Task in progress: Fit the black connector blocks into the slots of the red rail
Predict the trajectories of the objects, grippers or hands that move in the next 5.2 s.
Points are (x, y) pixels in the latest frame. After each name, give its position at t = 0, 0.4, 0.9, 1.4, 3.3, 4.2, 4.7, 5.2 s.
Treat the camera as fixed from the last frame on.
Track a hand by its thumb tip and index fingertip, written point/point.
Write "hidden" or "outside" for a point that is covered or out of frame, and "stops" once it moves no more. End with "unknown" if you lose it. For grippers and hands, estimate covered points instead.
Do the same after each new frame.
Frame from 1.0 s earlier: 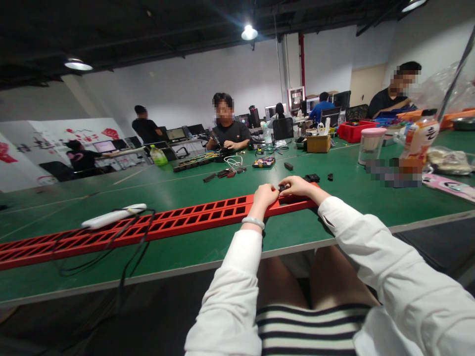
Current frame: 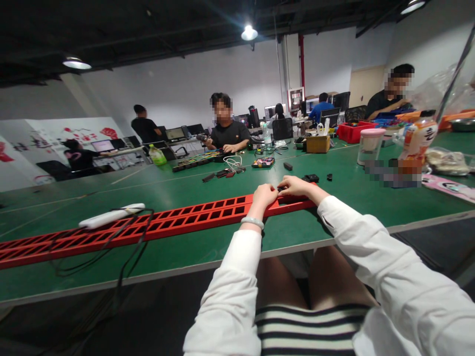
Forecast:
right hand: (280, 195)/(278, 192) (279, 195)/(278, 193) (278, 190)/(279, 192) (278, 190)/(279, 190) (281, 187)/(277, 187) (284, 185)/(283, 181) (286, 189)/(282, 183) (287, 193)/(282, 185)

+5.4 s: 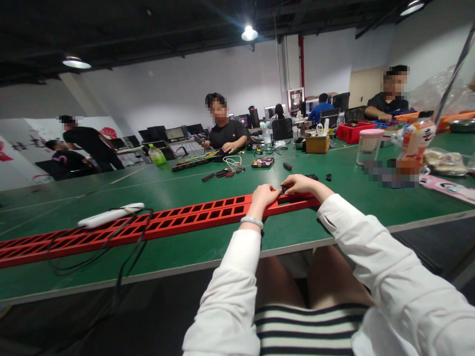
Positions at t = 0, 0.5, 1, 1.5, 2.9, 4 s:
right hand: (287, 194)/(282, 189) (286, 194)/(283, 193) (286, 196)/(284, 195) (288, 183)/(282, 179) (284, 185)/(282, 186) (289, 186)/(286, 176)

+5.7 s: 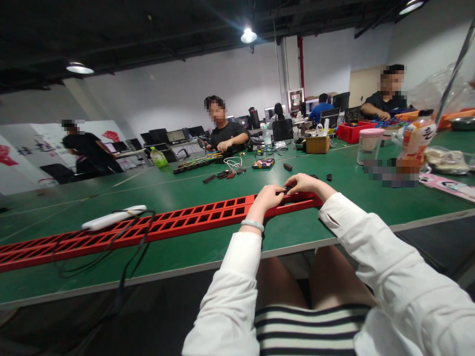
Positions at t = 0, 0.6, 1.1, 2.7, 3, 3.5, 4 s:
right hand: (289, 195)/(285, 190) (290, 195)/(286, 190) (290, 194)/(286, 191) (289, 186)/(286, 187) (281, 186)/(285, 189) (292, 184)/(288, 183) (294, 189)/(290, 188)

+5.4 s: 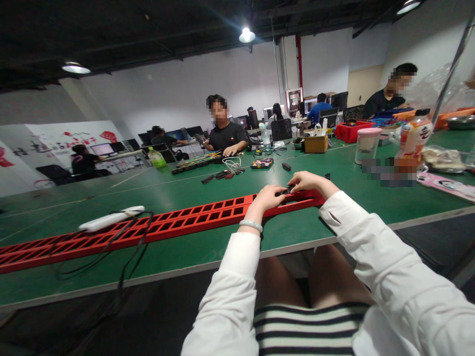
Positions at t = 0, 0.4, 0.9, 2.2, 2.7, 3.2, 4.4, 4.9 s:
left hand: (287, 196)/(287, 191) (287, 196)/(287, 191) (287, 196)/(287, 192) (287, 196)/(287, 191) (287, 196)/(287, 191) (287, 196)/(287, 191) (297, 199)/(296, 192) (297, 200)/(297, 192)
right hand: (293, 193)/(289, 189) (294, 193)/(289, 191) (293, 193)/(290, 192) (297, 182)/(291, 182) (287, 182)/(289, 184) (292, 182)/(288, 180) (295, 189)/(292, 181) (297, 192)/(294, 186)

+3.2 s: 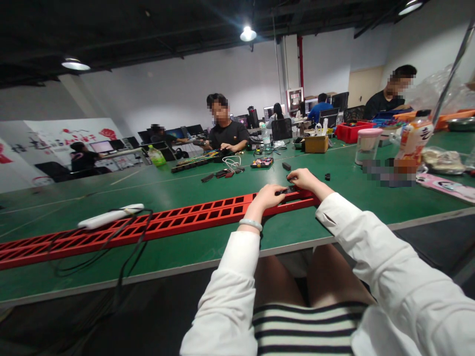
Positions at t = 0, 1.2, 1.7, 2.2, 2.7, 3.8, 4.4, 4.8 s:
left hand: (287, 195)/(287, 190) (296, 199)/(296, 191) stops
right hand: (292, 181)/(288, 180) (295, 189)/(292, 181) (296, 191)/(294, 185) (296, 191)/(293, 187) (295, 193)/(293, 189) (296, 193)/(294, 191) (295, 184)/(291, 182) (294, 183)/(292, 183)

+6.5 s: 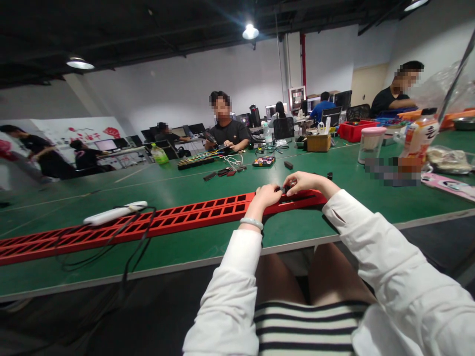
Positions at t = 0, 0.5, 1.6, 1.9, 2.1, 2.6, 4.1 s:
right hand: (288, 195)/(284, 189) (287, 202)/(282, 194) (285, 206)/(284, 196) (285, 206)/(284, 196) (286, 193)/(286, 188) (304, 176)/(303, 176) (287, 183)/(287, 174)

